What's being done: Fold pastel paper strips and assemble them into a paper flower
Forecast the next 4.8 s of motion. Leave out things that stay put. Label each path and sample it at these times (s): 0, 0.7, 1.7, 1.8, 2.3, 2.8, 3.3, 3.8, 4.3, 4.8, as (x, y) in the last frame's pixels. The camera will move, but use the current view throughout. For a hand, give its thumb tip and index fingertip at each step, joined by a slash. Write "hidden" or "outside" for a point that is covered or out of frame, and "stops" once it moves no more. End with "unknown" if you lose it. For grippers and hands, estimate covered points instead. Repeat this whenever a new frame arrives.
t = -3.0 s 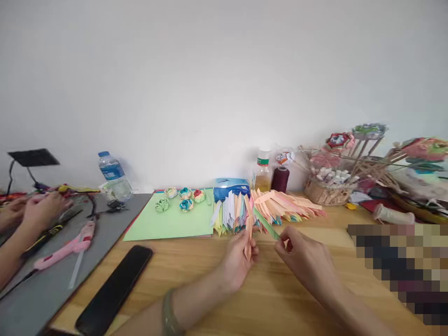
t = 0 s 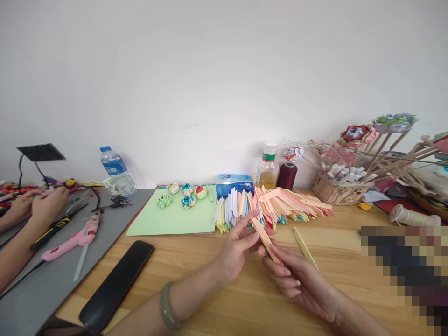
bundle of peach and green folded paper strips: (267, 242) (267, 251) (276, 277) (266, 276) stops
bundle of green and peach folded paper strips: hidden hidden hidden hidden hidden (221, 202) (253, 218) (256, 235) (248, 236) (247, 228)
left hand: (260, 232)/(261, 213) (270, 242)/(276, 244) (247, 223)/(245, 238) (227, 214)/(228, 212) (222, 216)/(224, 219) (217, 209)/(217, 209) (247, 228)/(247, 231) (259, 228)/(257, 236) (253, 234)/(257, 230) (250, 220)/(254, 218)
right hand: (269, 246)/(261, 258) (262, 282)/(264, 226) (272, 245)/(267, 241) (274, 242)/(271, 238) (280, 239)/(273, 239) (280, 241)/(272, 241) (259, 232)/(255, 237) (264, 241)/(265, 251) (257, 209)/(253, 205) (254, 234)/(245, 233)

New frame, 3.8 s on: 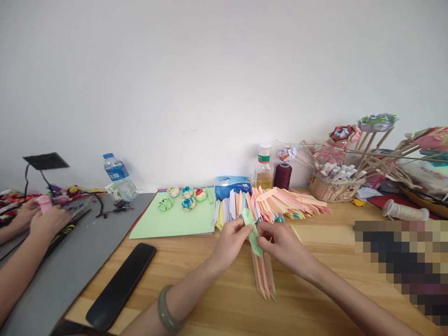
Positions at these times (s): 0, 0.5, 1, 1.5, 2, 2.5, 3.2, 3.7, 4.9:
bundle of green and peach folded paper strips: (253, 232) (246, 234) (244, 227) (241, 226) (243, 229) (245, 228) (243, 231) (247, 232) (248, 227)
left hand: (255, 226)/(254, 234) (250, 233)/(254, 228) (246, 218)/(251, 216) (246, 219)/(250, 218) (250, 222)/(254, 224) (244, 216)/(250, 222) (245, 219)/(251, 222) (251, 223)/(259, 224) (249, 222)/(255, 214)
right hand: (261, 239)/(262, 247) (254, 208)/(251, 205) (251, 232)/(242, 231) (247, 238)/(242, 241) (267, 197)/(262, 192) (249, 235)/(250, 238) (255, 236)/(249, 234) (289, 203)/(291, 211) (251, 233)/(256, 239)

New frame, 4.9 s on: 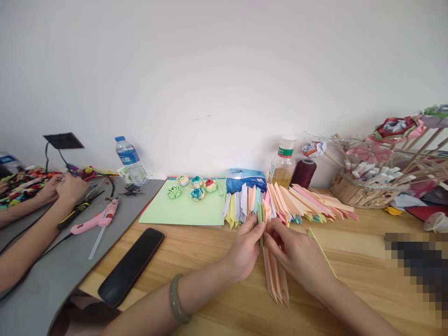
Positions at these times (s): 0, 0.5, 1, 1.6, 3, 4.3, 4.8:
bundle of peach and green folded paper strips: (276, 276) (276, 276) (276, 276) (276, 276) (277, 274) (266, 271) (268, 279)
bundle of green and peach folded paper strips: (264, 227) (268, 224) (268, 228) (267, 227) (332, 306) (322, 301) (322, 301)
left hand: (268, 223)/(274, 214) (268, 224)/(274, 209) (273, 226)/(279, 216) (274, 225)/(277, 224) (270, 253)/(296, 264) (278, 275)/(260, 269) (244, 223)/(241, 230)
right hand: (266, 233)/(272, 240) (270, 230)/(276, 238) (268, 230)/(269, 239) (271, 233)/(272, 217) (322, 277)/(317, 277) (281, 255)/(276, 262) (280, 233)/(280, 243)

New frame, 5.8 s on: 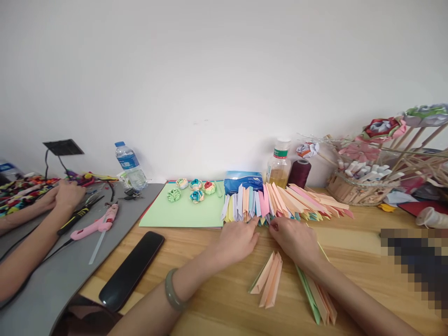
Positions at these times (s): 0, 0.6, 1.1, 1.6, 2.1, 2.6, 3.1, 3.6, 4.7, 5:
stack of peach and green folded paper strips: hidden hidden hidden hidden hidden hidden (282, 202) (252, 212) (257, 222) (257, 218)
left hand: (257, 233)/(258, 216) (256, 231)/(264, 216) (252, 225)/(256, 207) (249, 221)/(251, 204) (250, 223)/(254, 208) (251, 225)/(256, 208) (259, 231)/(264, 224) (257, 212)/(262, 207) (261, 217)/(265, 216) (257, 213)/(260, 207)
right hand: (275, 225)/(275, 232) (278, 222)/(279, 222) (273, 227)/(279, 232) (276, 219)/(279, 227) (281, 228)/(283, 236) (287, 219)/(284, 218) (299, 205)/(296, 207) (262, 227)/(265, 234) (295, 203)/(291, 212) (262, 231)/(269, 239)

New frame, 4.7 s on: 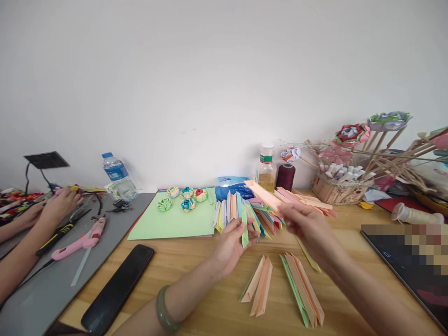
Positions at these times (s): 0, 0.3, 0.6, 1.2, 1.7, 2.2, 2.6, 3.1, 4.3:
left hand: (247, 222)/(252, 221) (243, 218)/(246, 212) (246, 220)/(252, 215) (245, 224)/(250, 230) (246, 222)/(254, 230) (248, 223)/(255, 230) (245, 221)/(251, 221) (236, 215)/(249, 215) (248, 229)/(253, 222)
right hand: (278, 206)/(276, 215) (249, 236)/(256, 243) (251, 242)/(259, 248) (294, 210)/(288, 201) (304, 211)/(297, 207) (304, 204)/(302, 210) (251, 238)/(258, 259) (253, 236)/(261, 250) (304, 204)/(303, 212)

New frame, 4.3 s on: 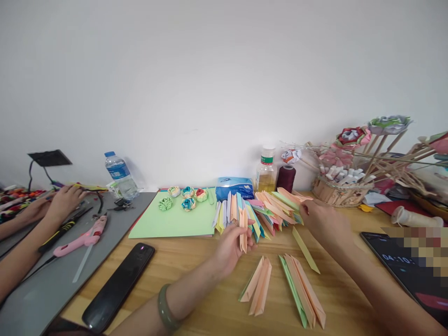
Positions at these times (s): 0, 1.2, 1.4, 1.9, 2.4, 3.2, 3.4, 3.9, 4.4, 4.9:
stack of peach and green folded paper strips: (244, 231) (240, 225) (239, 225) (241, 227) (248, 231) (250, 232) (250, 232) (249, 227) (255, 234) (257, 241)
light green folded paper strip: (288, 201) (252, 298) (250, 297) (263, 213) hidden hidden hidden hidden hidden hidden
left hand: (249, 229)/(254, 222) (243, 219)/(244, 215) (243, 218)/(245, 215) (245, 221)/(246, 217) (252, 225)/(255, 220) (254, 228)/(258, 216) (256, 230)/(260, 218) (257, 230)/(261, 233) (265, 238)/(257, 248) (260, 240)/(265, 256)
right hand: (304, 206)/(303, 214) (254, 253)/(257, 256) (267, 287)/(253, 288) (278, 225)/(277, 227) (254, 232)/(253, 226) (252, 233)/(253, 240) (251, 232)/(252, 239) (258, 226)/(257, 216) (255, 227)/(245, 213) (260, 234)/(248, 215)

